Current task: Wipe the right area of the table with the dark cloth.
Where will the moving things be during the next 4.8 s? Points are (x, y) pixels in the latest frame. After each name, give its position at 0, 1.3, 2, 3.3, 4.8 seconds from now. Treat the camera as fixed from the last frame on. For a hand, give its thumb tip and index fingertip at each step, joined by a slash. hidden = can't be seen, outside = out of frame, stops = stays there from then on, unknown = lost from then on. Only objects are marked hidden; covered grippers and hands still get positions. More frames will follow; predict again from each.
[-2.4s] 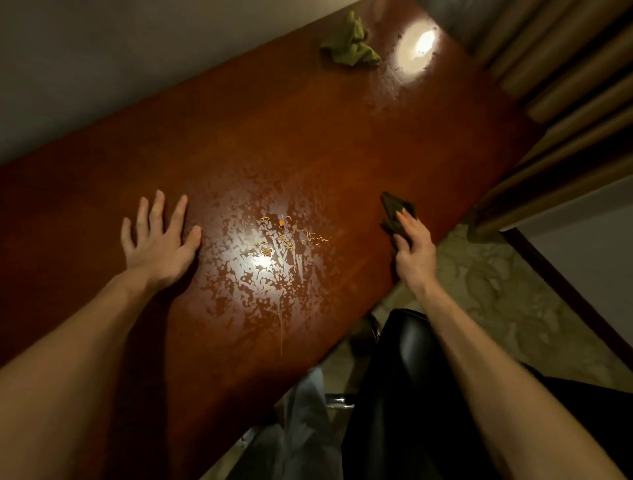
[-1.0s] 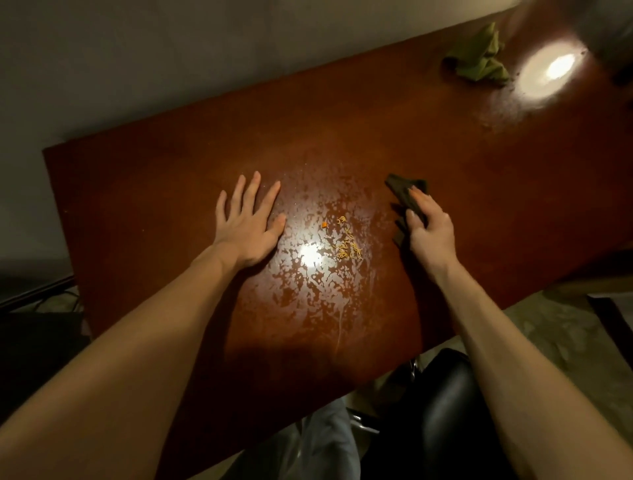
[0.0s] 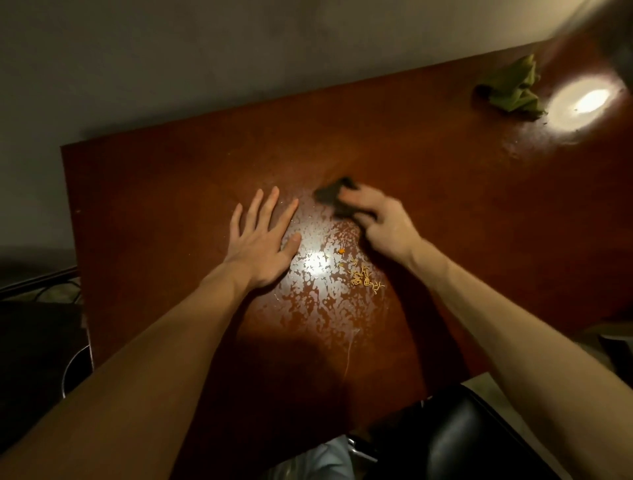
dark cloth: (337, 197) (371, 345) (298, 316) (376, 247) (455, 248)
yellow noodle scraps: (362, 276) (362, 276) (362, 276) (341, 256) (349, 266)
right hand: (361, 217)/(341, 195) (354, 389)/(365, 352) (342, 355)/(300, 334) (365, 283)/(372, 251) (449, 253)/(467, 236)

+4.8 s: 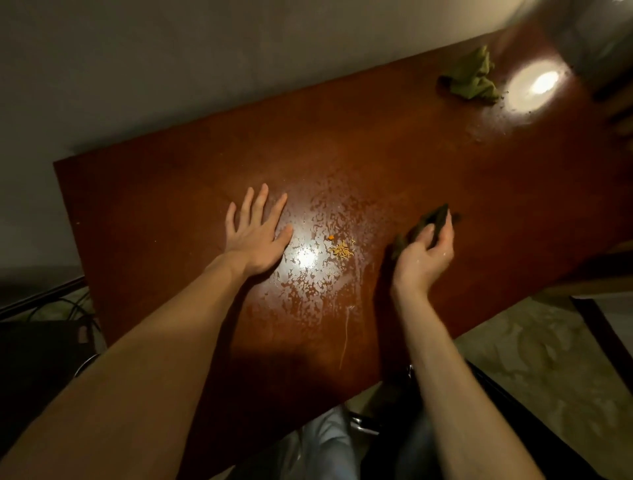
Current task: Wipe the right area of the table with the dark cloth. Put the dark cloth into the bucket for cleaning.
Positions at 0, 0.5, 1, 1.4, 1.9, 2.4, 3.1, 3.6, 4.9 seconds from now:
dark cloth: (431, 225) (341, 222) (135, 238) (217, 211) (182, 189) (296, 235) (351, 180) (349, 143) (358, 144)
left hand: (292, 224)/(283, 193) (290, 223)/(281, 194) (106, 232)/(122, 231) (128, 277)/(107, 254) (139, 280)/(119, 256) (142, 280)/(118, 262) (347, 193)/(330, 191) (336, 161)/(327, 148) (363, 145)/(328, 136)
right hand: (426, 229)/(441, 214) (350, 234)/(337, 214) (138, 287)/(120, 245) (230, 250)/(215, 209) (194, 216)/(184, 178) (312, 276)/(297, 231) (380, 128)/(364, 114) (376, 120)/(366, 112) (367, 146)/(383, 129)

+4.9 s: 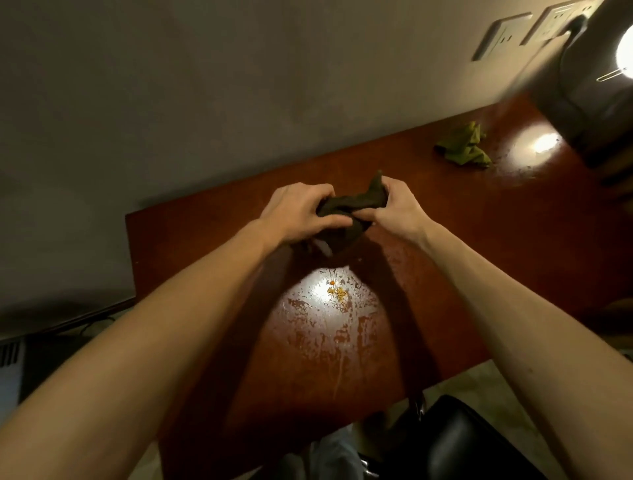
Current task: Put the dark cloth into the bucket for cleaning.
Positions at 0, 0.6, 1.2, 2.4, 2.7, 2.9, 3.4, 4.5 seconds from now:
dark cloth: (348, 214) (345, 212) (348, 250) (340, 272) (342, 281) (341, 287) (340, 305) (331, 306)
left hand: (350, 217)/(325, 208) (305, 222)/(300, 216) (313, 252)/(315, 248) (330, 274)/(326, 285) (334, 282)/(328, 296) (332, 282)/(336, 303) (328, 308)/(331, 288) (316, 309)/(319, 297)
right hand: (356, 215)/(368, 203) (393, 209)/(391, 167) (382, 259)/(378, 245) (372, 299)/(344, 284) (372, 312)/(344, 297) (350, 313)/(338, 301) (350, 315)/(344, 286) (343, 323)/(330, 300)

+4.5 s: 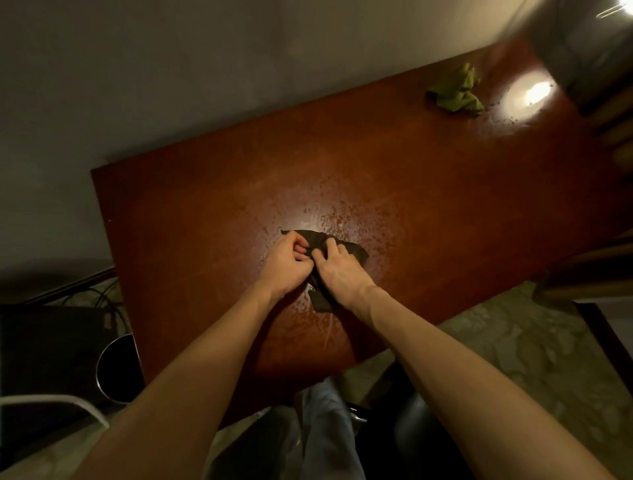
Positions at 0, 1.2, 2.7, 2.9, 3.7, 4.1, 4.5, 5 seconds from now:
dark cloth: (320, 259) (304, 194) (67, 406) (97, 392) (106, 382) (108, 379) (112, 381) (106, 381)
left hand: (305, 262)/(307, 251) (306, 203)/(301, 177) (53, 403)/(60, 400) (91, 393)/(101, 389) (90, 392)/(85, 399) (83, 395)/(81, 394) (108, 384)/(103, 389) (93, 396)/(84, 398)
right hand: (332, 276)/(319, 254) (314, 189)/(310, 182) (67, 397)/(55, 396) (102, 382)/(89, 385) (123, 383)/(116, 371) (130, 365)/(114, 362) (118, 369)/(108, 370) (123, 367)/(112, 363)

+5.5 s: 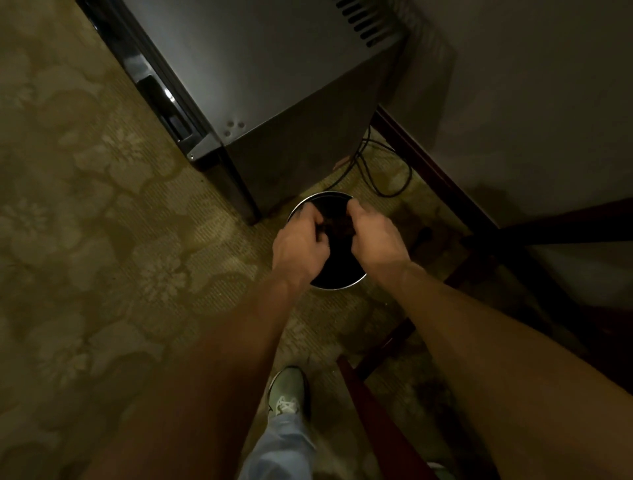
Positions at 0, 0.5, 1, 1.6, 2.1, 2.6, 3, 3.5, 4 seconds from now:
dark cloth: (337, 231) (359, 193) hidden hidden outside hidden outside outside outside
left hand: (322, 237)/(319, 222) (345, 189)/(327, 172) unknown
right hand: (359, 237)/(350, 214) (384, 190)/(385, 195) unknown

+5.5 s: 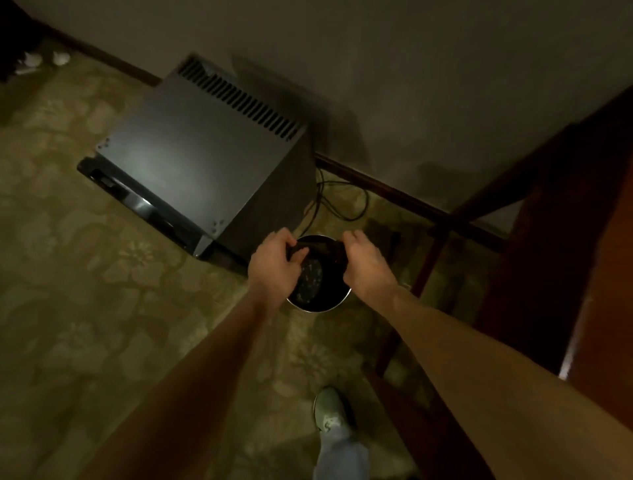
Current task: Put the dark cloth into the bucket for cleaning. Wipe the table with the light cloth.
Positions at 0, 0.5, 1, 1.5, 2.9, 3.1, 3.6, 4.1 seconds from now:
dark cloth: (319, 254) (306, 258) (329, 234) outside outside outside outside outside
left hand: (305, 248)/(296, 247) (284, 258)/(280, 257) (311, 222)/(309, 224) outside outside outside outside outside
right hand: (349, 270)/(339, 246) (334, 259)/(331, 256) (348, 231)/(341, 224) outside outside outside outside outside

